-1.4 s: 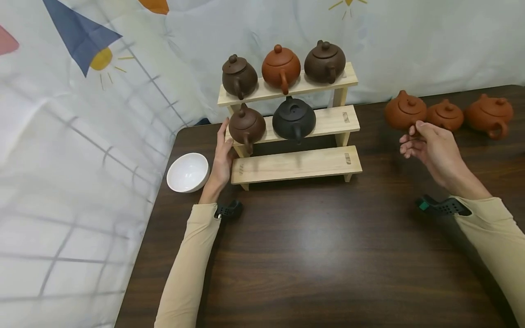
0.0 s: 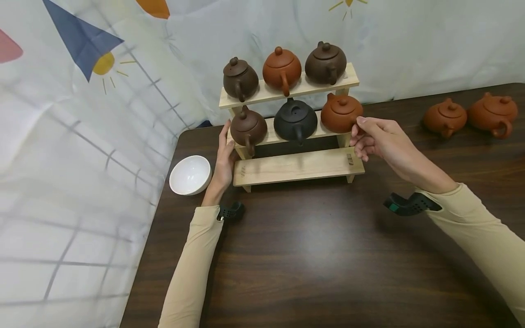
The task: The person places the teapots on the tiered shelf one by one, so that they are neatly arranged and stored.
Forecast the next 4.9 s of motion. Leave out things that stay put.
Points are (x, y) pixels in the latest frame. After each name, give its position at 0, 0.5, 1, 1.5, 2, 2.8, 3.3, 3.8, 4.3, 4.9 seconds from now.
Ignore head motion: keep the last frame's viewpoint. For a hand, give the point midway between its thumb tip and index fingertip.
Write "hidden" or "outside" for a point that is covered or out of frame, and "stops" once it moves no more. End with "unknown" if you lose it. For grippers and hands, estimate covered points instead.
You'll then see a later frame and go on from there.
small red clay teapot: (445, 118) (445, 118) (445, 118) (445, 118) (445, 118) (444, 118) (437, 83) (305, 154) (275, 171) (269, 165)
right hand: (347, 128) (331, 130) (371, 118) (456, 113) (438, 129) (440, 128) (449, 109) (333, 169) (285, 186) (259, 189)

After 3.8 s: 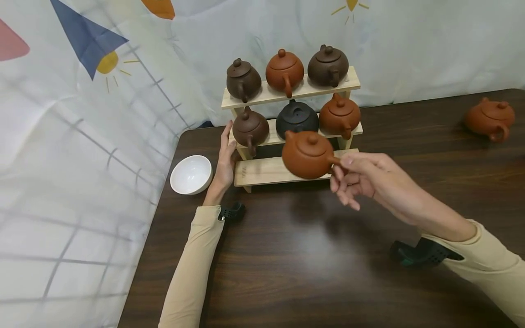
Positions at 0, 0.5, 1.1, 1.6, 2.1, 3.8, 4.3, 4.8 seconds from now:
small red clay teapot: (308, 154) (277, 171) (270, 166) (261, 169) stops
right hand: (335, 170) (286, 186) (260, 189) (248, 191) (256, 187) unknown

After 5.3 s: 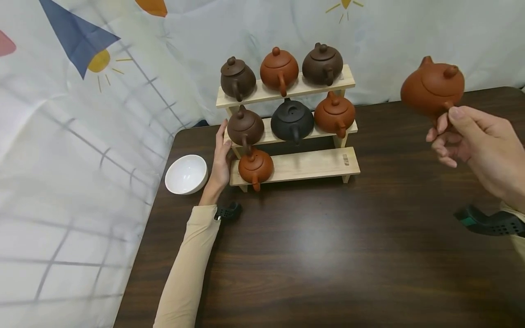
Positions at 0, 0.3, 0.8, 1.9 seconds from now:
large red clay teapot: (432, 88) (375, 119) (325, 173) (316, 161)
right hand: (440, 126) (394, 158) (341, 200) (315, 188)

